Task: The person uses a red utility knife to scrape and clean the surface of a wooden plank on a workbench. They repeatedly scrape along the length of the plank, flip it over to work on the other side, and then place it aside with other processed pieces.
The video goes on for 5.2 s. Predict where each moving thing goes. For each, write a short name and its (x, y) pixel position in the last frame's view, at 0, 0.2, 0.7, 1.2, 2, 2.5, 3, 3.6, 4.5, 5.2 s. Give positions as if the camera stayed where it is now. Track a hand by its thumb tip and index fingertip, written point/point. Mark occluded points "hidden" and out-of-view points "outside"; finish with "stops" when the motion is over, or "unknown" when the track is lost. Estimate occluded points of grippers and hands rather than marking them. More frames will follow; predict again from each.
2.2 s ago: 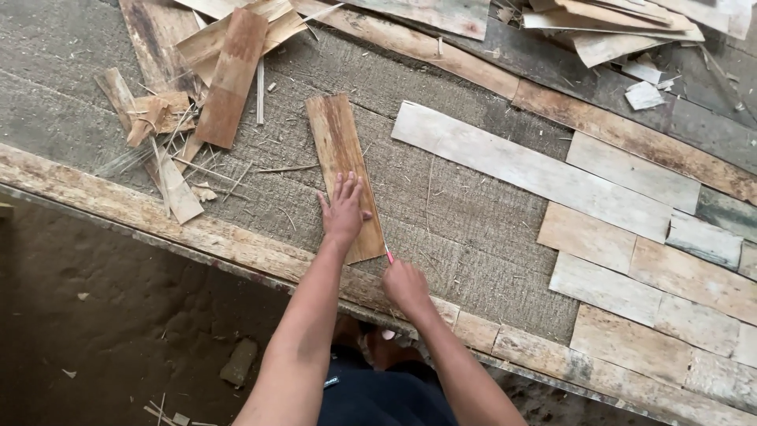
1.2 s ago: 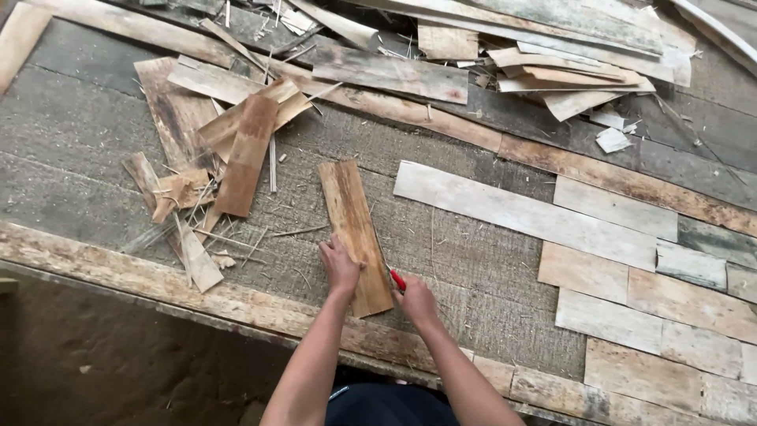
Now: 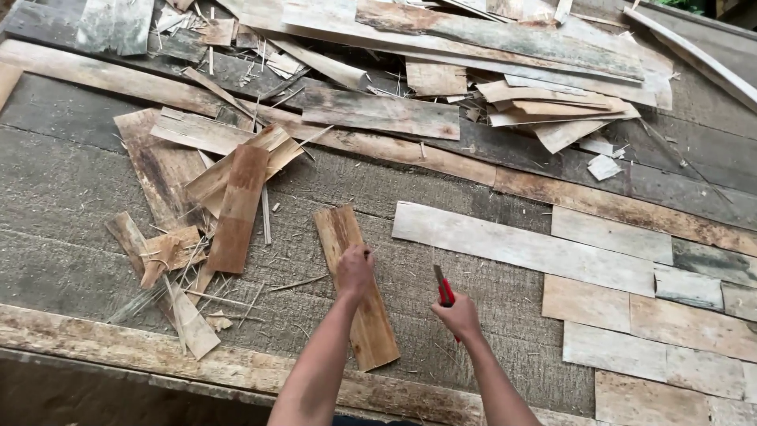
red utility knife: (446, 293) (418, 250) (369, 234) (354, 221) (364, 254) (367, 265) (371, 274) (384, 280) (368, 274) (381, 304)
left hand: (373, 260)/(371, 259) (352, 240)/(351, 237) (357, 256)/(350, 220) (352, 248)/(347, 220) (353, 255)/(347, 220) (353, 252)/(346, 220) (360, 275)/(355, 243) (362, 282)/(357, 249) stops
right hand: (431, 309)/(435, 311) (397, 259)/(408, 265) (357, 238)/(365, 247) (346, 237)/(351, 246) (361, 271)/(364, 278) (366, 283)/(370, 292) (371, 289)/(374, 297) (379, 296)/(384, 311) (364, 292)/(369, 301) (379, 325)/(385, 330)

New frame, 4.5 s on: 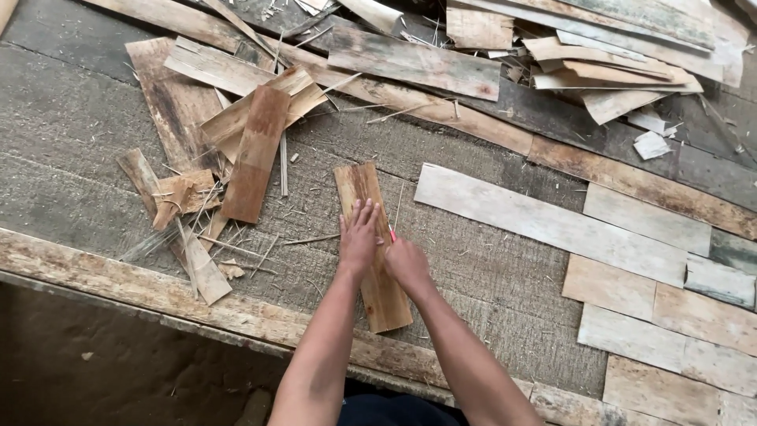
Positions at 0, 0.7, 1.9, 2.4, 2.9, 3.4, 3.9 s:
red utility knife: (394, 237) (404, 269) (399, 257) (401, 260) (417, 286) (400, 252) (416, 316)
left hand: (382, 247)/(379, 209) (382, 244)/(381, 208) (382, 244)/(381, 212) (389, 261)/(388, 227) stops
right hand: (388, 255)/(392, 264) (401, 288)/(405, 294) (395, 281)/(397, 283) (396, 278)/(398, 284) (412, 301)/(414, 311) (393, 269)/(395, 276) (416, 331)/(418, 335)

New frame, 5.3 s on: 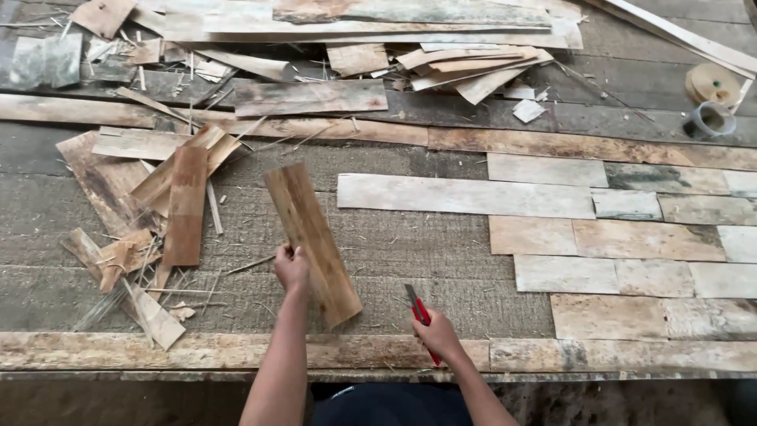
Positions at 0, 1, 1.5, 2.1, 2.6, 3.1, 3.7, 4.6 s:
red utility knife: (422, 319) (492, 278) (357, 280) (401, 304) (385, 308) (344, 323) (364, 309) (429, 335)
golden-brown thin plank with pale reverse: (312, 246) (475, 238) (332, 246) (403, 288) (387, 295) (306, 295) (339, 300) (371, 267)
left hand: (299, 248)/(298, 248) (378, 302)/(381, 289) (299, 292)/(306, 283) (294, 293)/(314, 274) (277, 290)/(293, 272) (288, 255)/(279, 242) (330, 238)/(329, 230) (340, 224)/(343, 206)
right hand: (411, 321)/(415, 329) (485, 290)/(485, 279) (348, 291)/(353, 280) (380, 314)/(401, 301) (365, 323)/(383, 309) (349, 299)/(334, 299) (328, 308)/(346, 313) (410, 327)/(412, 329)

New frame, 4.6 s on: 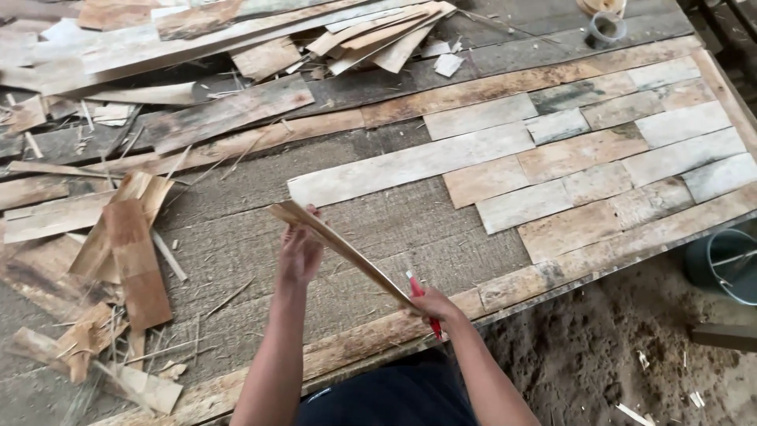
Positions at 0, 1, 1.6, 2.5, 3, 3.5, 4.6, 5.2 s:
red utility knife: (422, 301) (503, 218) (502, 232) (494, 218) (492, 218) (491, 219) (392, 275) (320, 293)
golden-brown thin plank with pale reverse: (349, 257) (415, 248) (410, 246) (415, 240) stops
left hand: (305, 226)/(302, 207) (371, 263)/(352, 247) (407, 270)/(396, 234) (411, 265)/(402, 230) (410, 266)/(402, 231) (421, 268)/(407, 225) (304, 338)/(300, 328) (201, 317)/(195, 299)
right hand: (404, 300)/(405, 301) (491, 228)/(490, 224) (488, 243)/(486, 239) (487, 232)/(487, 213) (485, 234)/(486, 214) (484, 232)/(485, 214) (392, 284)/(386, 278) (318, 300)/(315, 297)

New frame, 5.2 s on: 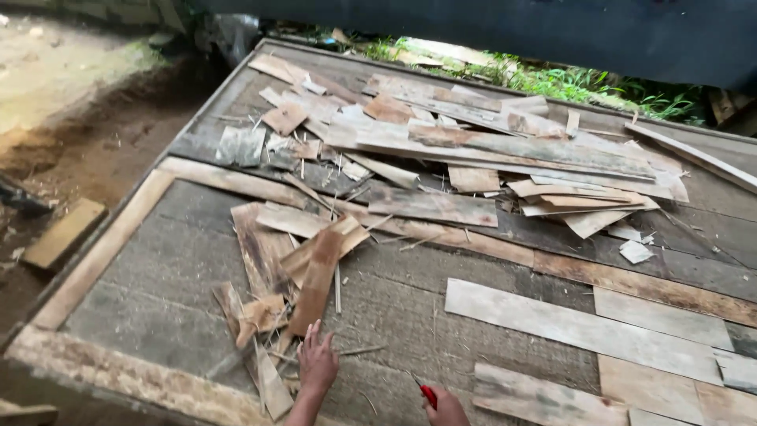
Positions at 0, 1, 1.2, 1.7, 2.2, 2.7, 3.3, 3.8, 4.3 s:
red utility knife: (428, 394) (456, 303) (463, 282) (447, 228) (439, 221) (430, 187) (419, 267) (434, 308) (441, 319)
cracked grey-brown thin plank: (432, 207) (432, 207) (432, 207) (432, 207) (432, 211) (389, 173) (388, 251) (404, 285) (408, 296)
reddish-brown thin plank: (316, 283) (316, 283) (316, 283) (316, 283) (246, 272) (220, 300) (226, 311) stops
curled golden veneer piece: (324, 248) (324, 248) (324, 248) (313, 235) (274, 237) (224, 255) (222, 265) stops
short pale split veneer piece: (292, 221) (292, 221) (292, 221) (292, 221) (292, 221) (234, 226) stops
left hand: (332, 352)/(334, 334) (316, 290)/(303, 264) (332, 272)/(340, 240) (355, 261)/(357, 225) (301, 254)/(320, 233) (285, 260)/(269, 236) (394, 261)/(388, 254) (407, 302)/(397, 289) (412, 312)/(404, 298)
right hand: (424, 401)/(421, 395) (452, 308)/(451, 310) (459, 282)/(457, 290) (451, 231)/(446, 236) (440, 217)/(434, 219) (424, 187)/(422, 189) (397, 263)/(404, 260) (411, 298)/(422, 301) (416, 311)/(427, 311)

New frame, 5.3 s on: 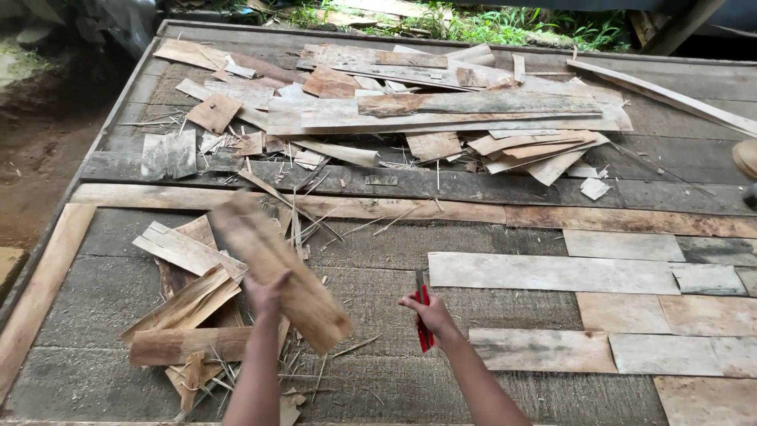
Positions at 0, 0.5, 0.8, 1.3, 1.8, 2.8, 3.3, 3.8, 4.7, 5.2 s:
red utility knife: (423, 312) (435, 298) (493, 236) (534, 168) (505, 132) (508, 166) (482, 121) (557, 184) (473, 314) (531, 311)
cracked grey-brown thin plank: (280, 272) (226, 293) stops
long tan veneer strip: (546, 148) (546, 148) (546, 148) (546, 148) (518, 121) (456, 129) stops
long whitish veneer strip: (549, 156) (549, 156) (549, 156) (549, 156) (549, 156) (547, 147) (529, 79) (446, 116) stops
wide beige thin plank: (557, 166) (557, 166) (557, 166) (557, 166) (557, 166) (557, 166) (557, 166) (559, 156) (458, 237) (475, 300)
short mottled brown veneer piece: hidden hidden hidden hidden (534, 130) (496, 140) stops
left hand: (298, 271)/(261, 265) (347, 282)/(339, 261) (390, 268)/(393, 238) (411, 274)/(401, 236) (411, 270)/(400, 228) (411, 268)/(401, 226) (407, 267)/(402, 226) (411, 270)/(401, 226) (458, 235)/(457, 233) (461, 304)/(462, 295)
right hand: (402, 299)/(403, 300) (421, 285)/(422, 285) (479, 226)/(476, 226) (529, 149)/(528, 160) (504, 118)/(502, 126) (506, 151)/(510, 156) (475, 104)/(479, 111) (551, 169)/(557, 179) (454, 306)/(460, 309) (515, 293)/(517, 295)

